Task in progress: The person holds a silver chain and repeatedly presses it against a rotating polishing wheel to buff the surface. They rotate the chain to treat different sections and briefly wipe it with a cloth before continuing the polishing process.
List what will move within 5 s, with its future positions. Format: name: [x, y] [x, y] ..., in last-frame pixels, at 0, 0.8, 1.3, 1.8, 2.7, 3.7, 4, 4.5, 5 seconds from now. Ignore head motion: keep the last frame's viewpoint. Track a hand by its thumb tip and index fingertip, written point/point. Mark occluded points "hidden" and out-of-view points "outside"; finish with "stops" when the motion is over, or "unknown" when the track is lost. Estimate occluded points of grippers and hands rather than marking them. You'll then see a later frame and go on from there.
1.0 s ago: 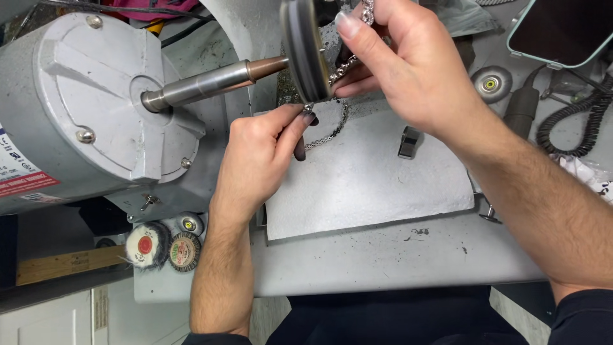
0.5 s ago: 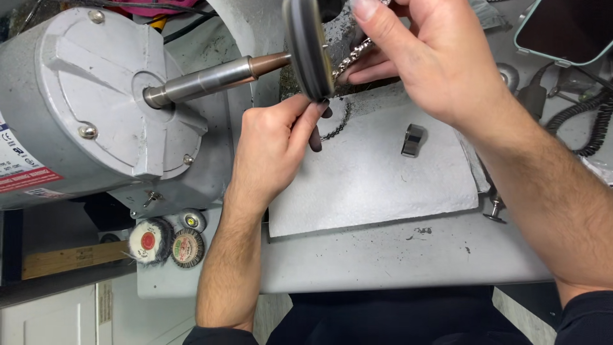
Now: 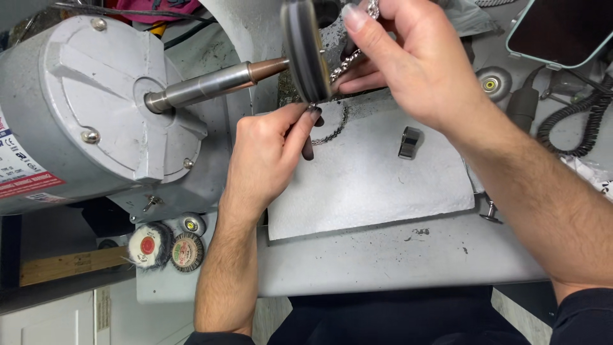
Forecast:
silver chain: [338, 73] [339, 73] [338, 75] [338, 76] [339, 88] [362, 144] [362, 138] [352, 129] [338, 99]
left hand: [312, 114]/[305, 139] [308, 119]/[296, 143] [303, 123]/[293, 148] [302, 123]/[292, 150] [301, 137]/[307, 121] [330, 162]/[317, 161] [328, 162]/[317, 163] [325, 151]/[313, 153] [315, 125]/[307, 122]
right hand: [348, 15]/[340, 41] [343, 27]/[331, 34] [336, 35]/[338, 44] [337, 39]/[355, 47] [367, 6]/[358, 18] [431, 94]/[442, 85] [414, 96]/[418, 102] [366, 113]/[356, 125] [352, 75]/[343, 94]

